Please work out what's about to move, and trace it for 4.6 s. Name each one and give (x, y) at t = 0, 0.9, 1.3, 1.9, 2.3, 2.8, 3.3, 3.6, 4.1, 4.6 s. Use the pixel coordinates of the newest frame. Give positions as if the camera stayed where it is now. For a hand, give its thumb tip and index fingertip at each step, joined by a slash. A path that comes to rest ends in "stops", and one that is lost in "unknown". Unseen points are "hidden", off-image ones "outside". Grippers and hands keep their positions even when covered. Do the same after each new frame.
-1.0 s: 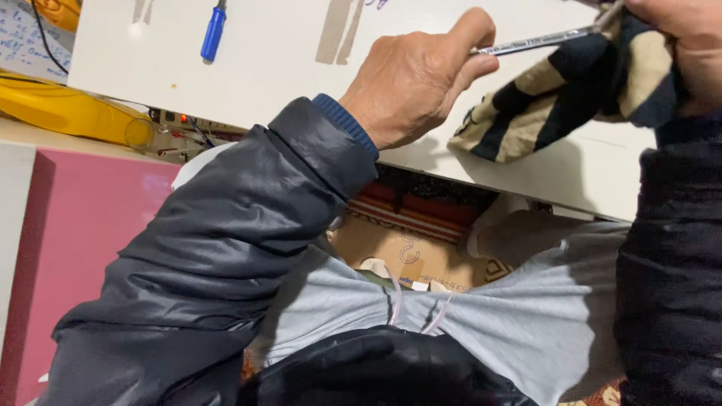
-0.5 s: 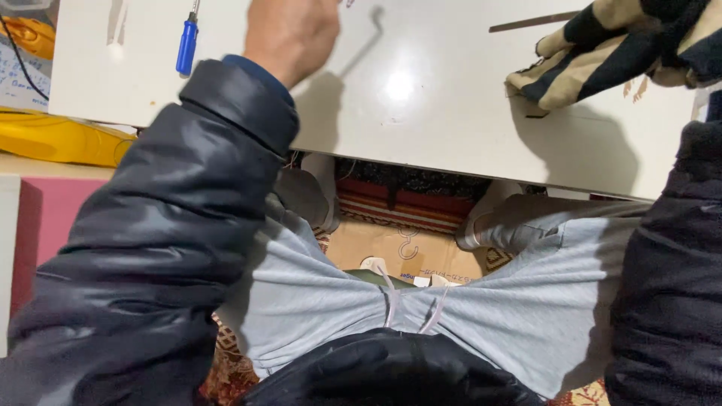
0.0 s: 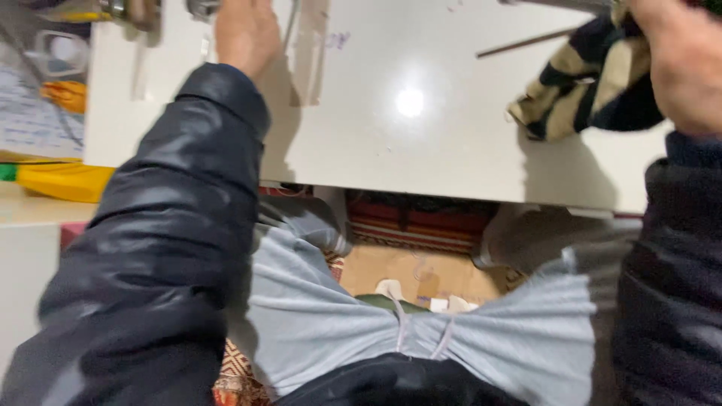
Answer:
black and beige striped cloth: (592, 79) (584, 69) (589, 72) (576, 76) (567, 81) (558, 81) (551, 85) (548, 88) (499, 62) (483, 69)
left hand: outside/(261, 9) outside/(247, 2) (238, 6)/(240, 12) outside/(223, 4) outside outside/(224, 1) outside outside outside (482, 61)/(487, 64)
right hand: (655, 18)/(633, 24) (564, 37)/(576, 32) (568, 36)/(587, 24) (557, 55)/(569, 34) (549, 62)/(562, 45) (536, 62)/(547, 39) (530, 66)/(541, 50) (527, 84)/(540, 47) (538, 98)/outside (470, 96)/(480, 5)

